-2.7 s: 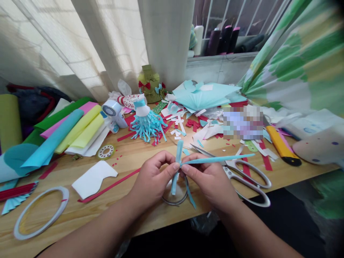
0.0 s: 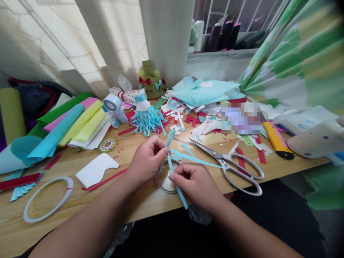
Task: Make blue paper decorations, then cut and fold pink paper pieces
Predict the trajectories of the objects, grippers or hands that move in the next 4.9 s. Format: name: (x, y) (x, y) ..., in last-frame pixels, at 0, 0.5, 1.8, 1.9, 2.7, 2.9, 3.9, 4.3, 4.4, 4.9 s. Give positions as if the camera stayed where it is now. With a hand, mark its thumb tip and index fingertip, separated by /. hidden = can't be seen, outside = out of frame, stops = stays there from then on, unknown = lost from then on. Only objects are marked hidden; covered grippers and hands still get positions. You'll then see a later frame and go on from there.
pleated blue paper bow with strip: (167, 150) (176, 157) (181, 174) (181, 173) (182, 162) (181, 161) (177, 159) (177, 160) stops
left hand: (171, 149)/(164, 152) (176, 159)/(172, 164) (182, 186)/(184, 179) (179, 182)/(185, 173) (187, 170)/(186, 169) (186, 169)/(182, 170) (184, 165)/(181, 171) (183, 165)/(183, 168) (184, 165)/(183, 168) (184, 166)/(183, 172)
right hand: (170, 176)/(173, 185) (207, 181)/(198, 174) (188, 173)/(185, 175) (189, 171)/(186, 174) (186, 164)/(187, 164) (186, 163)/(187, 164) (188, 164)/(180, 163) (191, 169)/(179, 163) (191, 169)/(179, 163) (186, 163)/(181, 160)

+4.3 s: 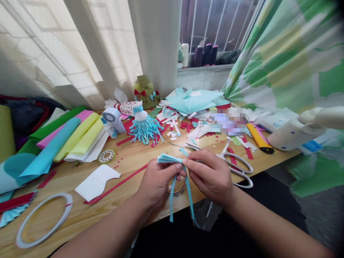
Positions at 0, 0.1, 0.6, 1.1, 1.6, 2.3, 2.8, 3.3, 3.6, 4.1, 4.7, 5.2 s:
pleated blue paper bow with strip: (178, 161) (179, 162) (179, 163) (181, 163) (180, 165) (177, 162) (166, 155) (171, 152) (173, 151) (177, 153) stops
left hand: (184, 165)/(184, 168) (185, 165)/(185, 168) (185, 166)/(184, 172) (184, 168)/(180, 169) (181, 169)/(182, 162) (176, 163)/(175, 166) (170, 155)/(166, 161) (170, 148)/(171, 156) (171, 150)/(172, 158) (179, 160)/(176, 156) (179, 158)/(176, 158) (178, 157)/(174, 158)
right hand: (191, 168)/(181, 163) (191, 168)/(181, 163) (186, 163)/(182, 160) (188, 163)/(186, 166) (184, 164)/(185, 167) (178, 158)/(181, 164) (220, 130)/(216, 132) (178, 159)/(173, 154) (173, 154)/(172, 152) (178, 154)/(179, 155) (180, 155)/(176, 157) (182, 154)/(181, 158)

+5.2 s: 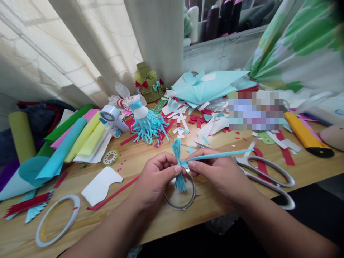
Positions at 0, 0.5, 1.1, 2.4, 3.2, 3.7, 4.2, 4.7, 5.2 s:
pleated blue paper bow with strip: (179, 164) (164, 152) (171, 165) (145, 156) (107, 142) (93, 150) (94, 152) (91, 157) (153, 156)
small thin tape roll: (180, 191) (180, 191) (175, 198) (182, 168) (155, 150) (157, 153) (159, 158) (161, 162) (171, 172)
large silver scissors: (249, 168) (249, 168) (249, 168) (249, 168) (237, 167) (252, 252) outside outside (266, 235)
left hand: (182, 167)/(177, 167) (167, 157)/(161, 156) (172, 166)/(167, 165) (151, 161)/(144, 160) (114, 141)/(106, 146) (98, 147)/(95, 153) (99, 152)/(95, 160) (96, 161)/(95, 167) (155, 157)/(148, 157)

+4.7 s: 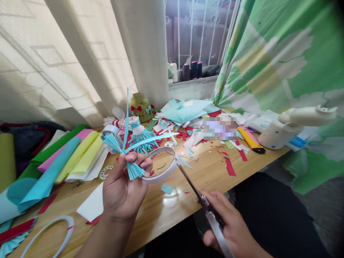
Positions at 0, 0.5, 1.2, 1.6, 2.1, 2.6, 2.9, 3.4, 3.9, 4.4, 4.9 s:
pleated blue paper bow with strip: (123, 153) (155, 157) (142, 151) (164, 166) (157, 160) (164, 161) (164, 161) (163, 160) (172, 164) (172, 166) (172, 163)
small thin tape roll: (160, 164) (166, 175) (161, 165) stops
large silver scissors: (207, 208) (227, 195) (224, 205) (221, 207) (215, 174) (212, 157) stops
small white piece of tape: hidden hidden (183, 184) (178, 187) (171, 173) hidden hidden hidden (178, 174) stops
left hand: (126, 155)/(124, 160) (157, 157)/(152, 159) (150, 155)/(143, 156) (169, 170)/(164, 168) (161, 161)/(154, 165) (167, 162)/(162, 164) (169, 162)/(165, 164) (167, 161)/(164, 164) (173, 167)/(171, 167) (173, 168)/(167, 166) (173, 167)/(170, 166)
right hand: (205, 243)/(199, 192) (222, 209)/(220, 183) (233, 217)/(222, 196) (231, 220)/(214, 198) (224, 184)/(217, 170) (205, 185)/(200, 184) (182, 171)/(175, 170) (184, 176)/(177, 178) (182, 174)/(185, 155) (180, 173)/(183, 160) (181, 178)/(176, 162)

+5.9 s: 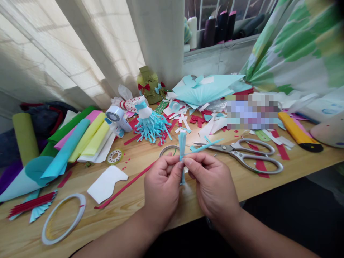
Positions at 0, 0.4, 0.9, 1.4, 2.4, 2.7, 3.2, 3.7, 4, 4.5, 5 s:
pleated blue paper bow with strip: (182, 158) (183, 157) (183, 159) (184, 161) (178, 156) (183, 157) (187, 159) (188, 158) (189, 159) (189, 159) (183, 157)
small white piece of tape: hidden hidden hidden hidden hidden (185, 172) (188, 172) hidden hidden hidden (196, 165)
left hand: (186, 163)/(185, 160) (186, 164)/(185, 161) (183, 168)/(184, 164) (183, 173)/(186, 170) (182, 161)/(180, 157) (181, 167)/(184, 161) (182, 171)/(189, 165) (179, 170)/(190, 160) (179, 172)/(191, 159) (180, 170)/(189, 163) (184, 163)/(184, 161)
right hand: (186, 159)/(185, 161) (187, 159)/(187, 161) (186, 161)/(185, 164) (186, 165)/(196, 160) (186, 173)/(177, 153) (192, 169)/(184, 165) (196, 160)/(197, 164) (188, 166)/(186, 171) (190, 166)/(189, 173) (190, 166)/(189, 173) (199, 167)/(202, 174)

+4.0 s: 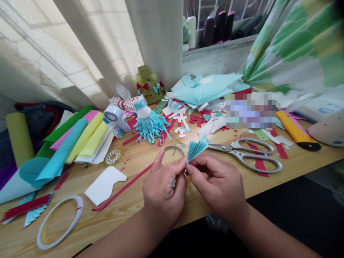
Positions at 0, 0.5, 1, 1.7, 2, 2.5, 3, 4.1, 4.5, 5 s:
small white piece of tape: hidden hidden (196, 165) (210, 187) stops
left hand: (179, 172)/(191, 159) (180, 171)/(189, 163) (184, 163)/(184, 161) (188, 168)/(187, 165) (186, 172)/(192, 168) (181, 171)/(188, 165) (180, 176)/(194, 166) (186, 166)/(187, 164) (186, 164)/(186, 168) (187, 164)/(183, 167)
right hand: (190, 166)/(190, 173) (190, 166)/(189, 173) (200, 167)/(203, 174) (209, 167)/(201, 158) (193, 171)/(192, 171) (194, 167)/(191, 173) (191, 169)/(186, 172) (194, 170)/(184, 168) (198, 166)/(198, 173) (198, 168)/(198, 172)

